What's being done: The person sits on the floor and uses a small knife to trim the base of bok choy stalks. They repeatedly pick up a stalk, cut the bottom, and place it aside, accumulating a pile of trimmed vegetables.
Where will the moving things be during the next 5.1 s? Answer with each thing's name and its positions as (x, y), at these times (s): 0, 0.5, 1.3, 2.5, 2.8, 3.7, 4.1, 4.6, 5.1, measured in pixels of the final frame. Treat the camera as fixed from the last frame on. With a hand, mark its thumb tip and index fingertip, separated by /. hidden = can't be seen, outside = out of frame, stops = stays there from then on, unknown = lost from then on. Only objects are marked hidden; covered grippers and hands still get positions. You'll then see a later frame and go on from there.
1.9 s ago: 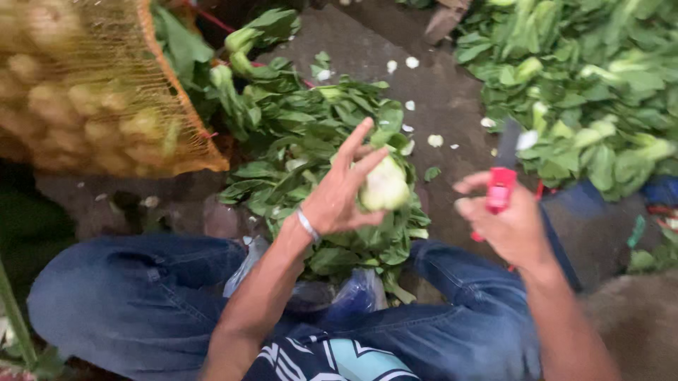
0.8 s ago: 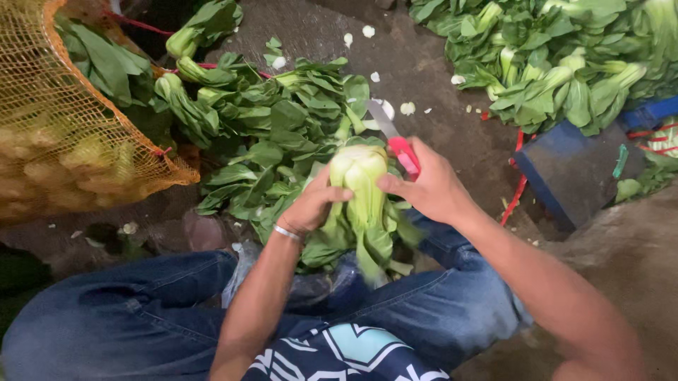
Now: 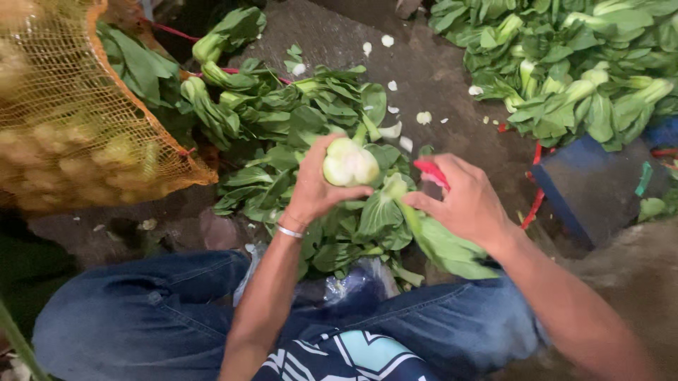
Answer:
small knife with red handle: (427, 169) (402, 200) (447, 181) (407, 169) (425, 169) (401, 205) (408, 209) (465, 160) (440, 177)
bok choy head: (351, 169) (375, 177) (382, 183) (390, 189) (324, 162) (378, 186) (381, 194) (378, 208) (393, 197)
left hand: (372, 192)/(344, 134) (391, 203)/(357, 149) (408, 208)/(366, 158) (389, 215)/(381, 165) (322, 157)/(324, 128) (378, 222)/(385, 172) (380, 228)/(384, 175) (377, 240)/(387, 188) (394, 216)/(388, 155)
right hand: (404, 198)/(424, 164) (394, 212)/(417, 195) (412, 212)/(439, 170) (390, 207)/(411, 172) (409, 203)/(428, 175) (395, 214)/(426, 201) (399, 218)/(439, 210) (453, 160)/(482, 172) (413, 202)/(414, 181)

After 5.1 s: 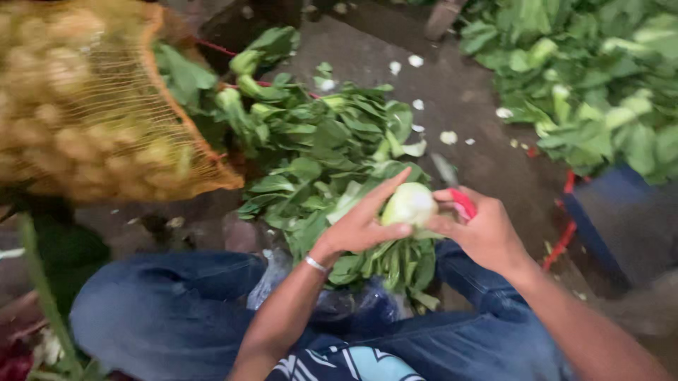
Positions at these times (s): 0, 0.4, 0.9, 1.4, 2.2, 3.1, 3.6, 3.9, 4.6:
small knife with red handle: (458, 197) (446, 200) (439, 203) (433, 214) (424, 239) (430, 229) (614, 229) (582, 215) (525, 143)
bok choy head: (409, 214) (405, 218) (407, 218) (370, 200) (395, 224) (409, 242) hidden hidden hidden
bok choy head: (240, 119) (240, 119) (240, 119) (240, 119) (240, 119) (240, 119) (240, 119) (234, 108) (388, 137)
left hand: (409, 233)/(406, 172) (409, 254)/(418, 191) (413, 243)/(413, 191) (383, 210)/(382, 153) (395, 264)/(413, 233) (414, 275)/(414, 225) (263, 133)/(252, 139) (261, 104)/(222, 136) (383, 190)/(388, 180)
right hand: (429, 220)/(431, 200) (417, 235)/(432, 193) (411, 236)/(429, 191) (418, 230)/(441, 199) (415, 249)/(456, 239) (414, 253)/(424, 222) (625, 190)/(609, 175) (589, 180)/(579, 162) (500, 153)/(494, 137)

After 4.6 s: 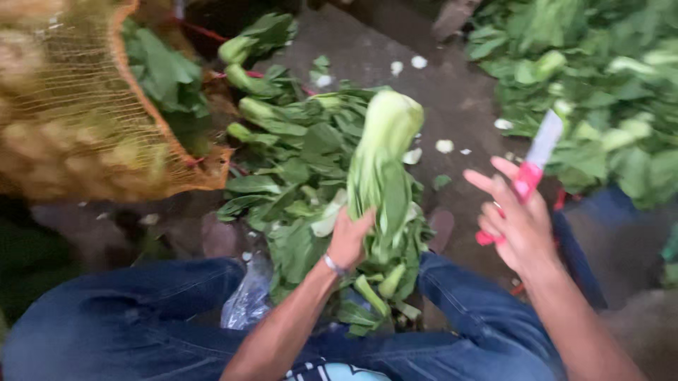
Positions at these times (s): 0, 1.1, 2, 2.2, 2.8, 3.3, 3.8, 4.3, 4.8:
small knife with red handle: (529, 176) (432, 227) (398, 260) (401, 258) (407, 269) (439, 230) (428, 245) (426, 233) (398, 272)
bok choy head: (383, 153) (389, 237) (367, 231) (376, 240) (376, 248) (375, 266) (389, 265) (351, 225) (367, 249)
left hand: (375, 210)/(381, 198) (380, 241)/(379, 196) (374, 253)/(376, 207) (382, 273)/(388, 228) (379, 278)/(385, 223) (381, 295)/(388, 234) (385, 288)/(391, 232) (371, 251)/(344, 191) (369, 283)/(380, 222)
right hand: (502, 184)/(496, 164) (395, 263)/(424, 228) (389, 275)/(417, 252) (390, 269)/(425, 255) (395, 278)/(440, 273) (429, 241)/(467, 247) (406, 285)/(395, 232) (398, 256)/(423, 213) (388, 287)/(423, 269)

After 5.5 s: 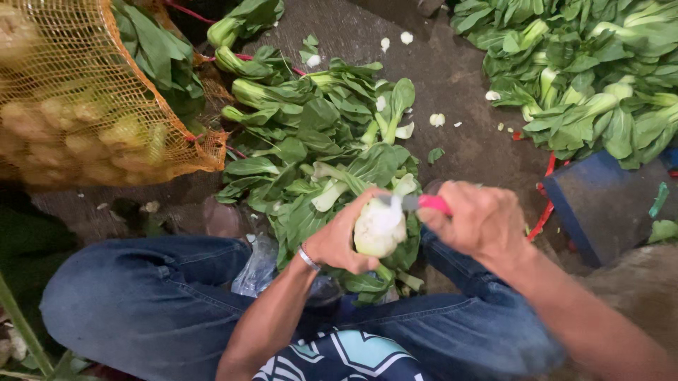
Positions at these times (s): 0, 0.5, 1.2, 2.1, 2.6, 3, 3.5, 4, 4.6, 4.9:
small knife with red handle: (425, 202) (415, 199) (666, 158) (450, 191) (446, 157) (466, 149) (454, 166) (451, 187) (458, 194) (442, 192)
bok choy head: (379, 230) (384, 215) hidden hidden hidden hidden hidden hidden hidden hidden
small leafy bok choy head: (252, 121) (252, 121) (252, 121) (255, 122) (306, 114) (412, 201) (400, 222) (356, 257) stops
left hand: (378, 267)/(394, 200) (396, 241)/(384, 194) (319, 147)/(299, 138) (247, 105)/(231, 123) (302, 103)/(301, 91) (417, 177)/(418, 176) (417, 199)/(405, 201) (303, 124)/(291, 124) (252, 68)/(244, 98) (242, 83)/(239, 111)
right hand: (414, 211)/(449, 207) (397, 214)/(393, 187) outside/(670, 120) (445, 199)/(444, 201) (436, 168)/(439, 154) (429, 177)/(435, 146) (441, 190)/(423, 177) (442, 208)/(445, 184) (448, 206)/(445, 189) (436, 205)/(435, 192)

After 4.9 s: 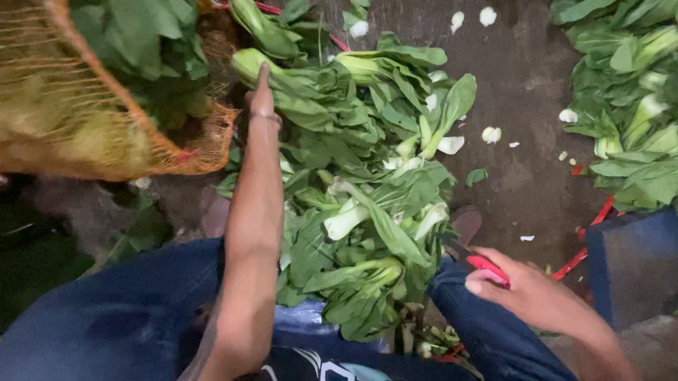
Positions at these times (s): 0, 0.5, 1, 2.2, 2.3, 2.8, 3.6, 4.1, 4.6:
small knife with red handle: (482, 265) (566, 322) (522, 350) (532, 292) (527, 299) (527, 348) (459, 354) (460, 359) (469, 332)
large bok choy head: (286, 87) (409, 189) (466, 294) (379, 267) (393, 273) (423, 251) (426, 267) (424, 281) (413, 282)
left hand: (263, 54)/(254, 83) (413, 244)/(390, 157) (474, 362)/(467, 283) (381, 226)/(433, 232) (406, 234)/(443, 237) (422, 290)/(436, 232) (450, 312)/(419, 266) (452, 322)/(420, 286) (450, 318)/(424, 294)
right hand: (471, 284)/(472, 255) (539, 336)/(555, 293) (455, 360)/(519, 315) (486, 315)/(504, 268) (479, 316)/(492, 268) (475, 365)/(506, 320) (451, 365)/(486, 352) (452, 368)/(491, 361) (457, 344)/(503, 353)

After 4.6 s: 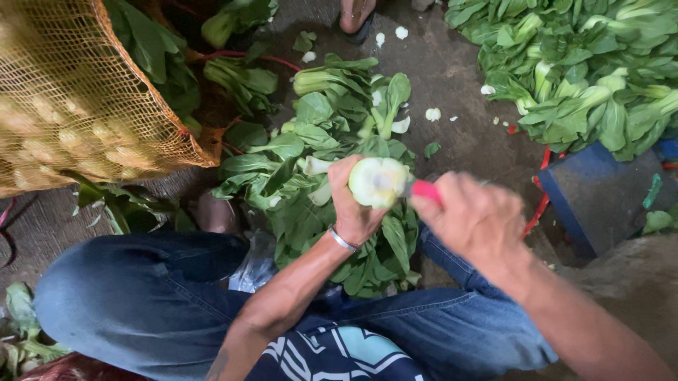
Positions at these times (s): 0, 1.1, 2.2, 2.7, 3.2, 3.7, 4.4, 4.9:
small knife with red handle: (421, 189) (460, 179) (460, 169) (457, 180) (434, 198) (439, 204) (489, 172) (428, 203)
large bok choy head: (378, 185) (403, 202) (415, 195) (413, 182) (389, 182) (400, 191) (399, 207) (401, 227)
left hand: (406, 187)/(379, 168) (420, 232)/(400, 170) (428, 220)/(407, 161) (406, 201)/(396, 147) (392, 199)/(392, 149) (403, 226)/(411, 176) (396, 243)/(412, 180) (411, 248)/(401, 193)
right hand: (414, 199)/(450, 199) (433, 193)/(443, 164) (424, 189)/(441, 165) (428, 195)/(449, 177) (421, 215)/(442, 189) (427, 213)/(463, 206) (485, 174)/(503, 182) (417, 222)/(413, 218)

